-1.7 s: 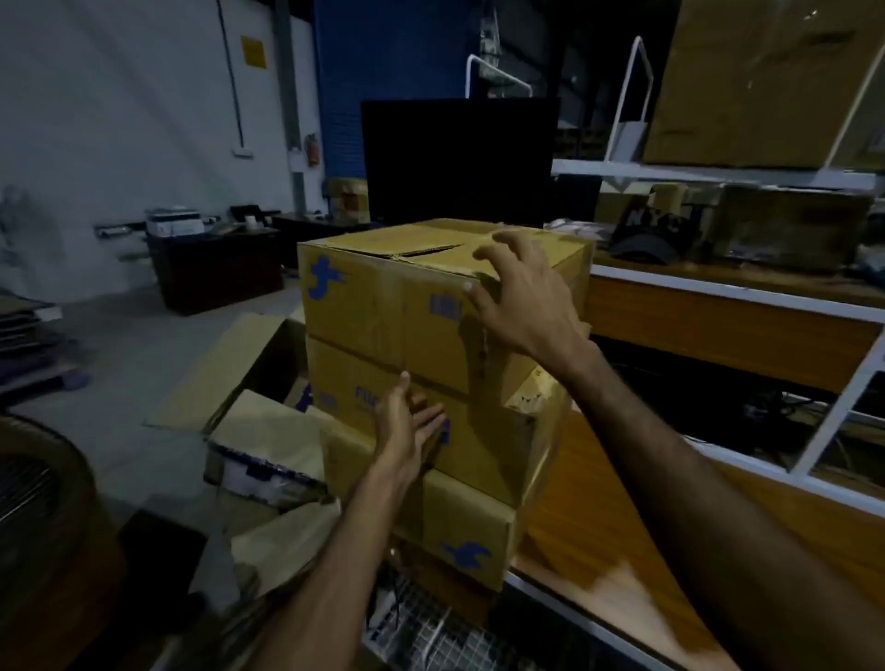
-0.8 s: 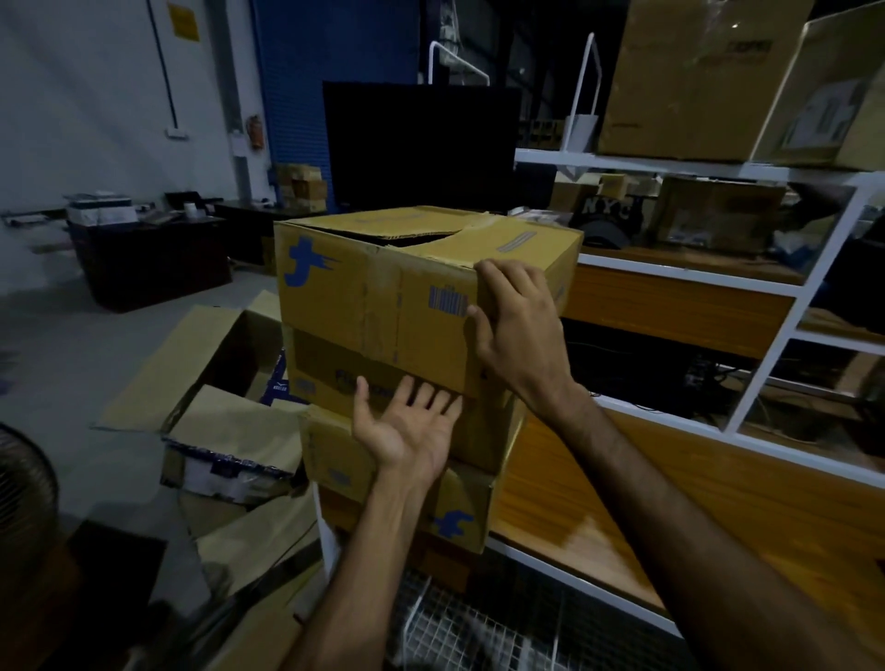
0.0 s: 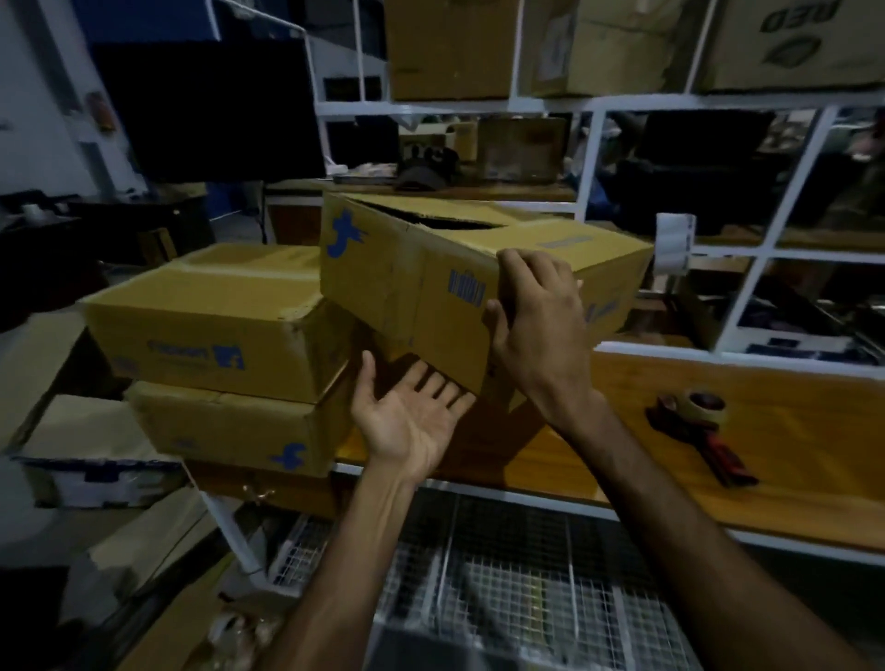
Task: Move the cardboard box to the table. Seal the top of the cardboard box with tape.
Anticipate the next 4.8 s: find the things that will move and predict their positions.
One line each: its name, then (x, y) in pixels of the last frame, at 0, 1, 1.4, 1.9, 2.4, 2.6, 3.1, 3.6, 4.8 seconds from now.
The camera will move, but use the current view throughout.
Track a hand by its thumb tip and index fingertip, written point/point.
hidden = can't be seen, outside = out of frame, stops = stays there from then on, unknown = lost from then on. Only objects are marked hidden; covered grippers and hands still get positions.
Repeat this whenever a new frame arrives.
cardboard box with blue logos: (477, 284) (478, 392) (486, 390) (515, 381) (548, 398) (549, 400) (593, 404) stops
red and black tape dispenser: (701, 426) (701, 426) (701, 426) (701, 426) (701, 426) (701, 426) (701, 426) (700, 423) (730, 330)
left hand: (386, 350)/(443, 361) (398, 420)/(407, 417) (446, 431)/(426, 397) (414, 399)/(424, 378) (437, 397)/(445, 383) (460, 402)/(461, 391) (616, 400)/(618, 390) (675, 408)/(677, 387) (694, 326)/(700, 362)
right hand: (495, 298)/(511, 251) (426, 454)/(432, 431) (547, 388)/(558, 397) (592, 389)/(611, 386) (632, 431)/(653, 426) (638, 433)/(657, 426) (699, 416)/(698, 420) (693, 438)/(696, 414) (738, 368)/(736, 343)

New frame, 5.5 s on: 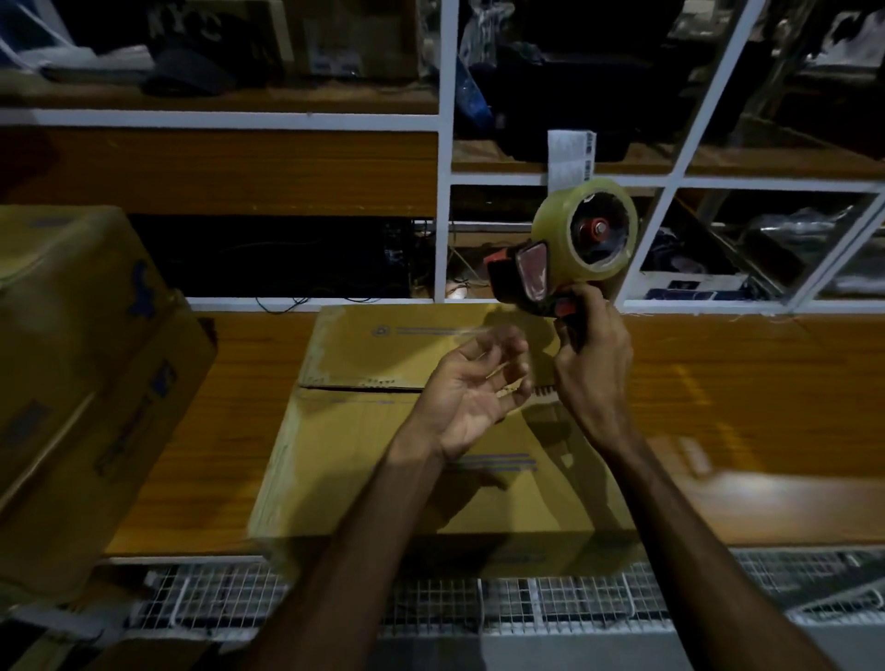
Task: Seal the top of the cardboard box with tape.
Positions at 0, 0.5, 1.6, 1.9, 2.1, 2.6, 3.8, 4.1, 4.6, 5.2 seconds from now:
red and black tape dispenser: (570, 260) (482, 255) (379, 307) (378, 317) (384, 323) (391, 330) (361, 344) (463, 346) (617, 337) (626, 341)
left hand: (505, 353)/(522, 339) (408, 342)/(410, 346) (259, 377)/(263, 389) (279, 392)/(282, 405) (295, 397)/(296, 411) (293, 432)/(295, 437) (290, 405)/(296, 379) (293, 406)/(294, 383) (301, 412)/(300, 396) (669, 426)/(563, 376)
right hand: (566, 331)/(565, 291) (487, 325)/(477, 290) (403, 349)/(377, 317) (385, 357)/(382, 327) (374, 378)/(386, 338) (397, 383)/(392, 351) (423, 378)/(393, 340) (516, 373)/(496, 337) (656, 380)/(650, 349) (648, 391)/(649, 362)

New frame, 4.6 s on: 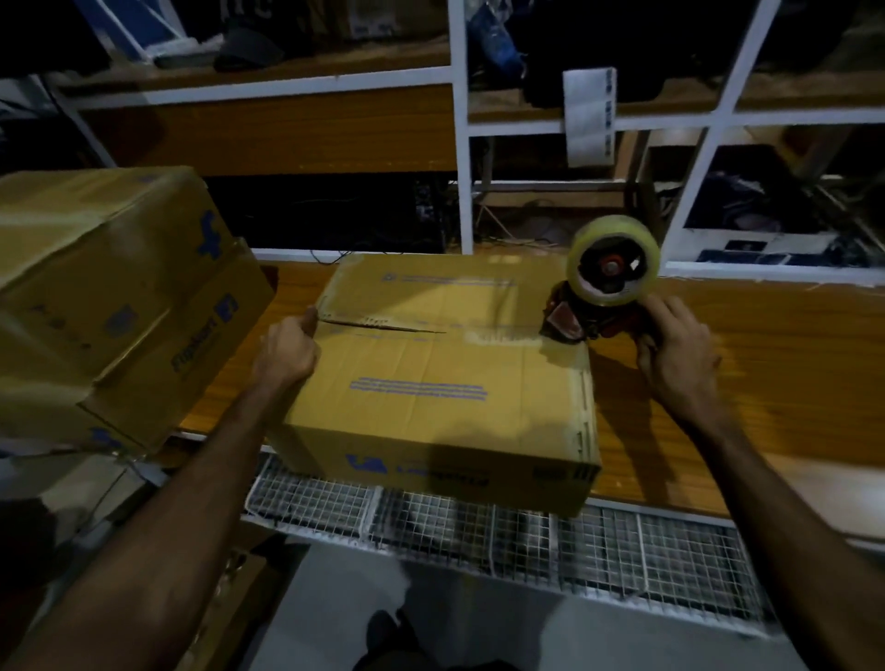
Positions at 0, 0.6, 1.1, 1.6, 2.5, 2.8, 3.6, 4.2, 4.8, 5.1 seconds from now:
red and black tape dispenser: (606, 288) (614, 292) (611, 292) (600, 295) (597, 341) (597, 339) (641, 357) (638, 368) stops
left hand: (307, 335)/(311, 324) (627, 374)/(541, 323) (600, 376)/(533, 318) (587, 374)/(533, 321) (544, 365)/(502, 310) (543, 366)/(502, 309) (542, 366)/(504, 307) (542, 356)/(506, 309) (539, 353)/(541, 319) (482, 345)/(492, 318)
right hand: (642, 334)/(637, 301) (633, 345)/(636, 315) (637, 342)/(636, 309) (640, 347)/(635, 306) (640, 390)/(629, 345) (637, 383)/(628, 341) (635, 390)/(651, 375) (546, 342)/(552, 327) (534, 319)/(541, 312) (532, 335)/(549, 304)

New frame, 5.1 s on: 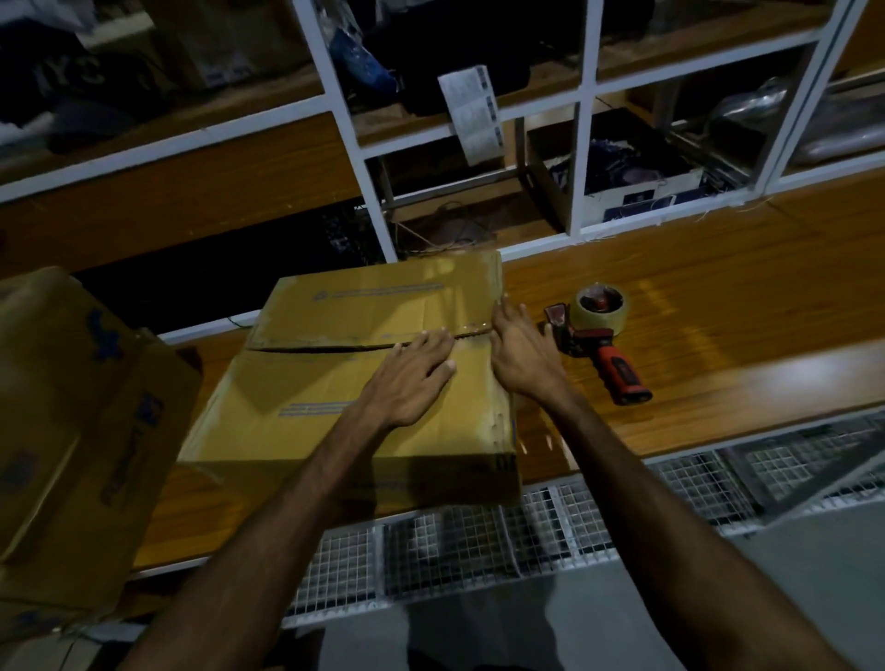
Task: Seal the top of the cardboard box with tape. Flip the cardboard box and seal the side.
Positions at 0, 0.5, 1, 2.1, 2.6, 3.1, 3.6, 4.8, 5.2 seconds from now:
cardboard box with blue logos: (366, 380) (344, 382) (343, 386) (343, 386) (343, 386) (366, 385) (341, 391) (366, 391) (365, 383)
left hand: (450, 360)/(449, 329) (292, 337)/(260, 319) (258, 340)/(266, 364) (253, 344)/(274, 367) (252, 344)/(261, 383) (243, 354)/(236, 375) (515, 402)/(462, 353) (369, 478)/(383, 437) (504, 420)/(499, 390)
right hand: (494, 334)/(498, 299) (449, 336)/(501, 309) (228, 376)/(289, 350) (246, 364)/(320, 350) (385, 363)/(426, 332) (464, 341)/(482, 359) (451, 276)/(455, 281) (537, 411)/(534, 410) (591, 387)/(594, 379)

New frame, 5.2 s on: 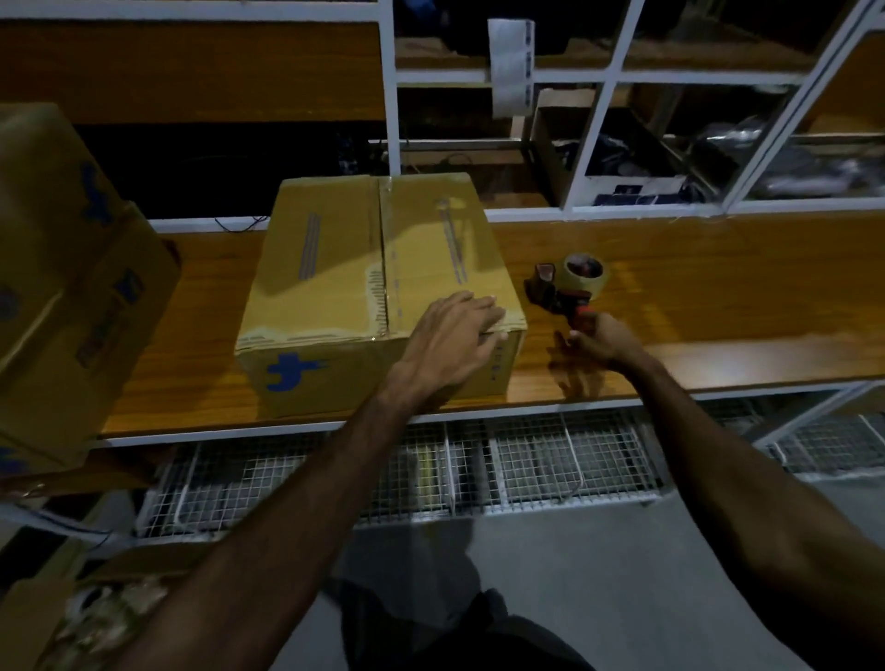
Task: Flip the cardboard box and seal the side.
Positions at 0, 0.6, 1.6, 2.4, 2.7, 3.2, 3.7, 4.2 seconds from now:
red and black tape dispenser: (573, 288) (569, 285) (588, 212) (452, 195) (323, 229) (340, 227) (372, 255) (379, 270)
left hand: (505, 334)/(501, 312) (545, 290)/(529, 281) (529, 241)/(541, 259) (358, 279)/(363, 285) (234, 313)/(231, 319) (199, 354)/(190, 363) (238, 366)/(232, 377) (258, 389)/(252, 408)
right hand: (569, 333)/(571, 328) (568, 323)/(565, 298) (557, 261)/(571, 230) (428, 276)/(427, 236) (335, 295)/(310, 265) (350, 292)/(322, 256) (376, 320)/(355, 282) (385, 337)/(364, 298)

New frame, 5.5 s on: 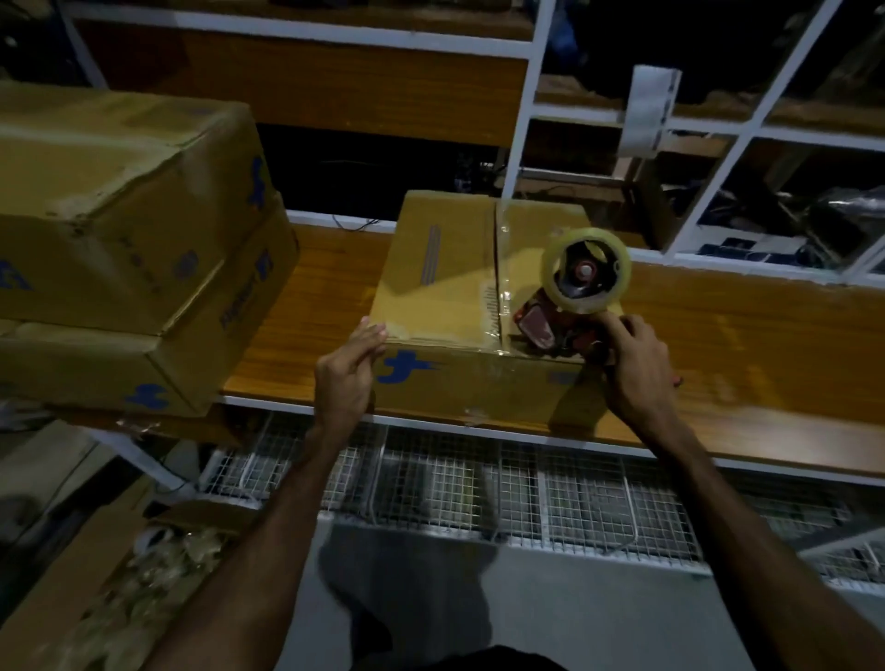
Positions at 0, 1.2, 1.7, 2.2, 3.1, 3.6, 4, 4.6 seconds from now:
red and black tape dispenser: (577, 297) (695, 327) (727, 336) (702, 376) (696, 365) (684, 342) (698, 354) (698, 354)
left hand: (374, 353)/(381, 332) (583, 370)/(589, 348) (570, 375)/(588, 346) (582, 366)/(589, 346) (585, 367)/(589, 345) stops
right hand: (595, 352)/(592, 315) (682, 370)/(680, 353) (731, 405)/(730, 367) (754, 433)/(731, 392) (692, 410)/(696, 379) (670, 373)/(672, 348) (634, 379)/(620, 371) (615, 398)/(618, 402)

